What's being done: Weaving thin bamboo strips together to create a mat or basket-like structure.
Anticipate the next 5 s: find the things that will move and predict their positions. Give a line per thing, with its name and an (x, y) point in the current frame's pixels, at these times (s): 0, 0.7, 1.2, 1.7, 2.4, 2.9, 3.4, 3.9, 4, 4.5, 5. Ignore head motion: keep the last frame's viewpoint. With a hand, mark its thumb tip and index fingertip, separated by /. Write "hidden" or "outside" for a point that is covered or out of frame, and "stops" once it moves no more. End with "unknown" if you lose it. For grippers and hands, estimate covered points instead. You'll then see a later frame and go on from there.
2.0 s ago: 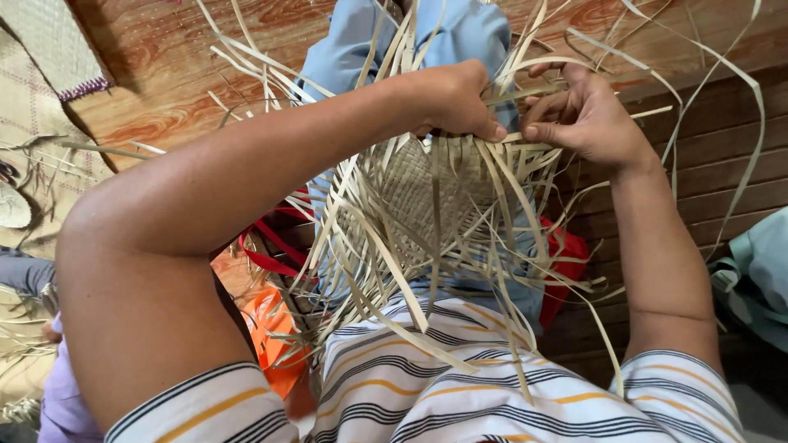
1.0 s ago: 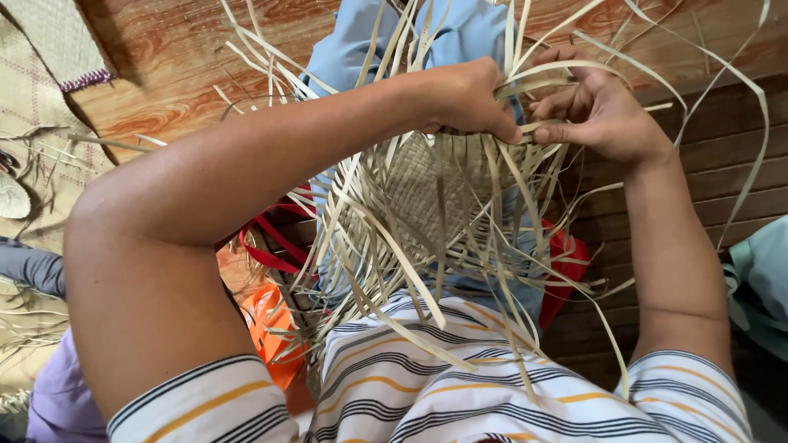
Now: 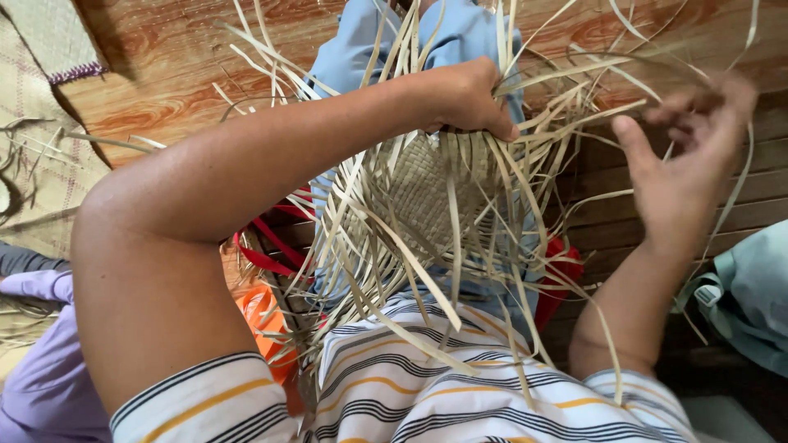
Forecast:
partly woven bamboo strip basket: (438, 197) (443, 200) (447, 207) (444, 210) (444, 216) (443, 215) (442, 211) (434, 201) (430, 199) (437, 179) (441, 172)
left hand: (512, 140)/(496, 124) (576, 71)/(515, 58) (443, 125)/(435, 128) (452, 134)/(456, 136) (477, 160)/(486, 158) (493, 157)/(504, 132) (526, 171)/(524, 139) (512, 138)/(502, 113) (502, 142)/(491, 118) (493, 99)/(489, 59) (508, 87)/(494, 61)
right hand: (621, 124)/(705, 76) (517, 139)/(521, 138) (524, 144)/(522, 140) (524, 156)/(531, 160) (526, 174)/(516, 149) (519, 168)/(513, 148) (521, 179)/(516, 158) (530, 133)/(524, 125) (521, 132)/(514, 137) (679, 115)/(655, 120) (509, 178)/(507, 174)

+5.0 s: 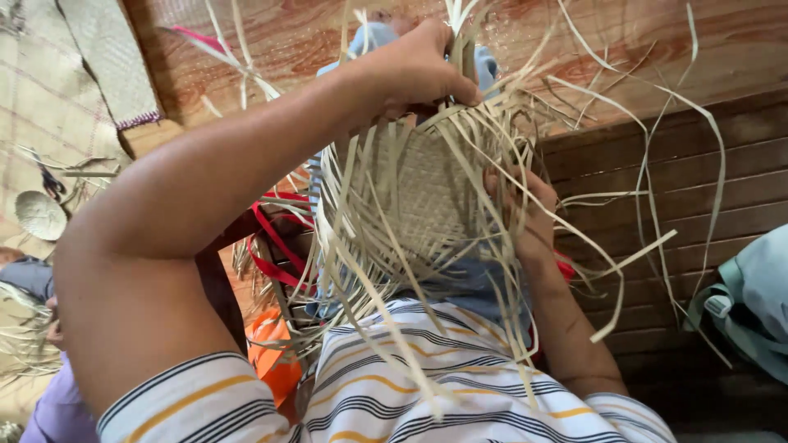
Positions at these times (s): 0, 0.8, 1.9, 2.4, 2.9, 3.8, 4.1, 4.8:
partly woven bamboo strip basket: (421, 185) (424, 213) (421, 223) (417, 226) (417, 223) (404, 217) (404, 218) (421, 231)
left hand: (473, 99)/(458, 76) (497, 152)/(485, 137) (484, 172)/(471, 161) (502, 171)/(465, 168) (485, 189)/(487, 174) (497, 172)/(460, 155) (496, 169)/(460, 162) (488, 179)/(467, 166)
right hand: (490, 186)/(489, 182) (591, 158)/(595, 141) (508, 178)/(500, 169) (501, 177)/(496, 177) (502, 197)/(502, 184) (496, 197)/(497, 178) (492, 184)/(492, 176) (501, 168)/(503, 164)

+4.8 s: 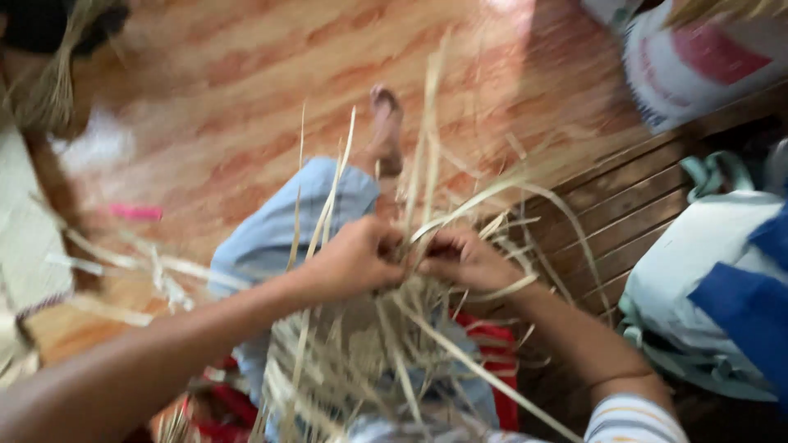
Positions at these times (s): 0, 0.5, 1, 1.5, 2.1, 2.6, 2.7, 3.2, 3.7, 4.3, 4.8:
partly woven bamboo strip basket: (359, 335) (351, 316) stops
left hand: (405, 280)/(387, 272) (418, 261)/(397, 248) (396, 267)/(391, 257) (395, 269)/(383, 271) (393, 252)/(393, 239) (388, 253)/(388, 228) (393, 255)/(395, 231) (378, 256)/(381, 250) (383, 257)/(379, 246) (387, 257)/(385, 259) (385, 257)/(385, 239)
right hand: (417, 267)/(419, 264) (422, 251)/(423, 242) (420, 273)/(420, 253) (418, 261)/(417, 245) (399, 281)/(401, 258) (404, 259)/(408, 251) (402, 256)/(407, 251) (396, 260)/(399, 252) (393, 280)/(396, 255) (402, 256)/(405, 246) (398, 269)/(403, 249)

